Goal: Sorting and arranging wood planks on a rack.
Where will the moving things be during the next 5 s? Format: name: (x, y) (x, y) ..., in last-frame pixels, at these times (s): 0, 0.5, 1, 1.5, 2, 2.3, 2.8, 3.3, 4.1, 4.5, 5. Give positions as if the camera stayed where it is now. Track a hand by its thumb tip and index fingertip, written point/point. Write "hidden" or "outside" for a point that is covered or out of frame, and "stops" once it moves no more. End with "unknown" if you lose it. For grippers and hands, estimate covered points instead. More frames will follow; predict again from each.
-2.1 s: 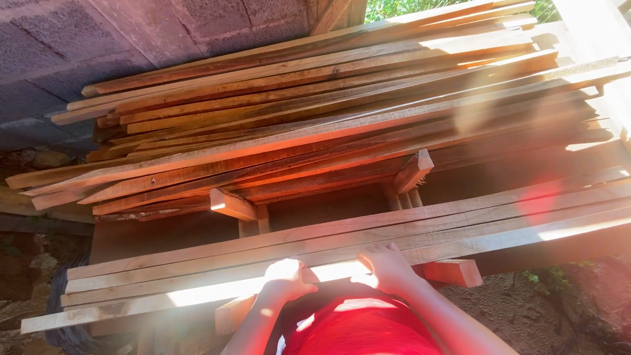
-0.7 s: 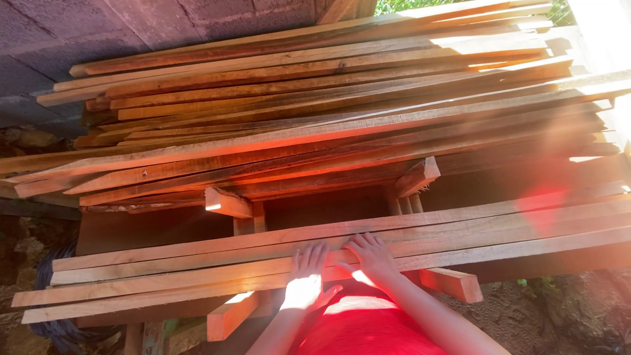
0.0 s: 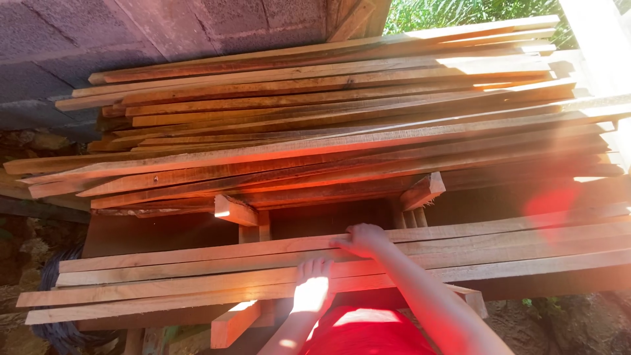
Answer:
wood plank with dark tip: (330, 139) (330, 143) (319, 172) (337, 244) (336, 246) stops
left hand: (332, 286)/(330, 259) (334, 283)/(328, 252) (312, 188)/(294, 160) (324, 258)/(306, 243) (319, 259)/(310, 243) (319, 265)/(310, 245) (318, 266)/(311, 243) (318, 266)/(312, 240) (317, 267)/(310, 243) (317, 264)/(312, 237) (329, 283)/(314, 237)
right hand: (333, 244)/(352, 238) (330, 154)/(337, 137) (351, 175)/(353, 160) (369, 251)/(379, 228) (361, 254)/(368, 238) (360, 251)/(368, 239) (353, 255)/(361, 236) (349, 254)/(354, 238) (347, 259)/(356, 241) (342, 252)/(350, 238) (333, 234)/(350, 230)

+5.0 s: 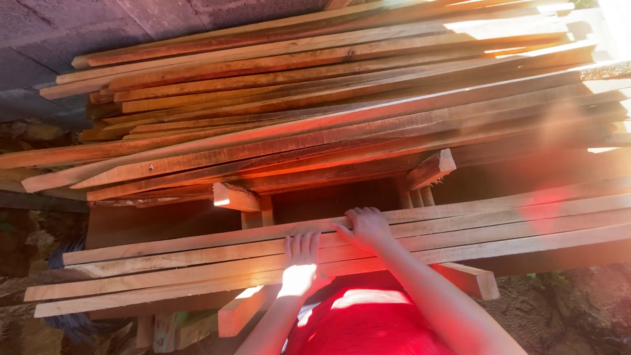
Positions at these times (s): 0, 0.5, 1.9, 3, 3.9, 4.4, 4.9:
long pinkish wood plank: (320, 123) (320, 123) (314, 127) (339, 233) stops
left hand: (332, 276)/(315, 229) (328, 271)/(313, 233) (281, 152)/(268, 128) (324, 250)/(320, 230) (326, 248)/(315, 224) stops
right hand: (335, 226)/(352, 221) (322, 230)/(345, 223) (338, 138)/(351, 119) (379, 243)/(380, 220) (360, 234)/(365, 217) (355, 236)/(363, 216) (352, 242)/(366, 227)

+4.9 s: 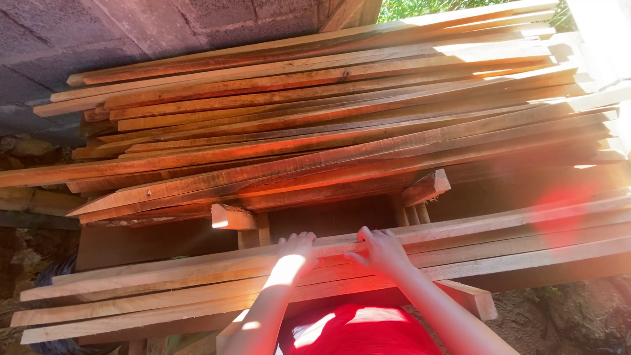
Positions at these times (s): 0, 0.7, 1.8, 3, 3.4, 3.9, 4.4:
left hand: (319, 262)/(312, 239) (321, 262)/(313, 234) (322, 264)/(312, 238) (321, 259)/(311, 224) (319, 261)/(311, 235) (338, 301)/(313, 239) (326, 304)/(312, 248)
right hand: (350, 255)/(363, 240) (341, 244)/(349, 230) (343, 249)/(351, 235) (339, 240)/(346, 224) (339, 242)/(347, 230) (323, 240)/(346, 238) (319, 241)/(335, 241)

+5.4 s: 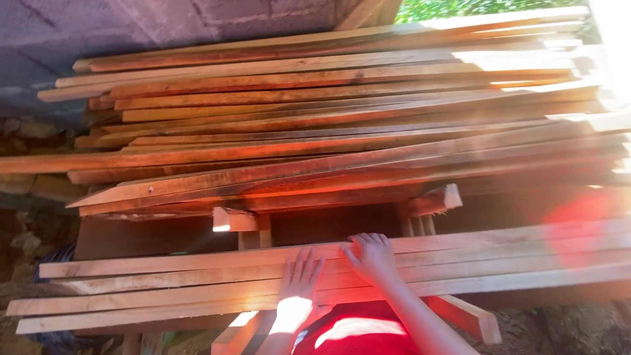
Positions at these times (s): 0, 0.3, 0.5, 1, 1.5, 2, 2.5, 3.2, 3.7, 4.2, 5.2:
long pale wood plank: (345, 281) (345, 281) (345, 281) (352, 287) (356, 285) (350, 271) (351, 275) (340, 271) (343, 280) (304, 262) (355, 261)
wood plank with dark tip: (335, 267) (335, 267) (335, 267) (343, 271) (347, 269) (340, 256) (341, 261) (329, 257) (332, 265) (292, 249) (349, 248)
long pinkish wood plank: (335, 251) (340, 250) (340, 250) (342, 254) (347, 253) (339, 241) (341, 246) (328, 241) (330, 248) (289, 234) (355, 234)
long whitish wood plank: (350, 296) (350, 296) (350, 296) (357, 302) (358, 300) (355, 285) (354, 290) (346, 284) (349, 293) (306, 278) (231, 260)
left hand: (331, 314)/(324, 256) (309, 322)/(306, 312) (286, 309)/(295, 313) (288, 287)/(291, 290) (294, 285)/(296, 280) (295, 275)/(289, 272) (317, 278)/(327, 280) (318, 287)/(319, 281) (336, 289)/(329, 277) (317, 310)/(320, 298) (224, 271)/(236, 261)
right hand: (345, 246)/(353, 239) (381, 278)/(379, 271) (410, 292)/(402, 306) (410, 279)/(398, 282) (413, 278)/(400, 276) (377, 277)/(370, 286) (320, 260)/(331, 235) (314, 252)/(318, 256) (330, 259)/(344, 245) (293, 258)/(286, 243) (186, 254)/(215, 232)

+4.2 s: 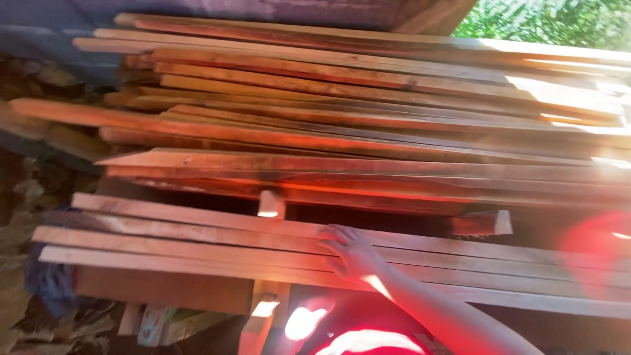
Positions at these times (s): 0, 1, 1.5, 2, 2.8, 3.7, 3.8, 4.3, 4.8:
long pale wood plank: (335, 263) (371, 271) (276, 240) (276, 240) (276, 240) (276, 240) (276, 240) (276, 240) (525, 311)
wood plank with dark tip: (325, 248) (361, 254) (297, 233) stops
long pinkish wood plank: (325, 232) (368, 241) (293, 217) stops
long whitish wood plank: (335, 280) (284, 249) (340, 282) (340, 282) (340, 282) (556, 330) (560, 331) (540, 320) (519, 327)
left hand: (326, 312)/(330, 300) (243, 253)/(255, 245) (286, 286)/(289, 280) unknown
right hand: (325, 257)/(321, 240) (216, 229)/(244, 212) (304, 277)/(300, 254) (455, 307)/(468, 277) (507, 320)/(529, 277) outside outside outside (590, 296)/(580, 289)

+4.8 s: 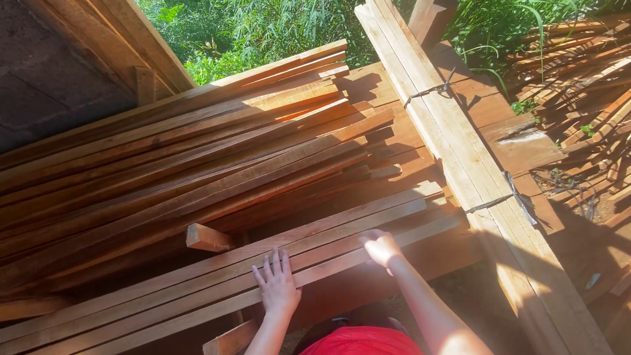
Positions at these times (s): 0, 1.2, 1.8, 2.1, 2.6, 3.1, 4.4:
wood plank with dark tip: (197, 284) (197, 284) (256, 247) (237, 251) (190, 273) (214, 259) (214, 259)
long pinkish wood plank: (197, 270) (197, 270) (217, 268) (192, 273) (161, 283) (175, 281) (149, 289)
long whitish wood plank: (197, 315) (213, 306) stops
long tan wood plank: hidden hidden hidden (417, 173) (417, 173) (378, 200) (322, 220)
long brown wood plank: hidden hidden (431, 204) (431, 204) (431, 204) (431, 204) (312, 253)
left hand: (297, 288)/(282, 250) (300, 299)/(278, 261) (304, 296)/(279, 261) (302, 293)/(277, 260) (299, 295)/(276, 261) (299, 296)/(277, 262) (293, 304)/(256, 276)
right hand: (362, 238)/(369, 232) (431, 200)/(433, 199) (389, 216)/(399, 210) (349, 230)/(362, 220) (300, 249)/(311, 239) (413, 199)/(431, 190) (353, 230)/(370, 215)

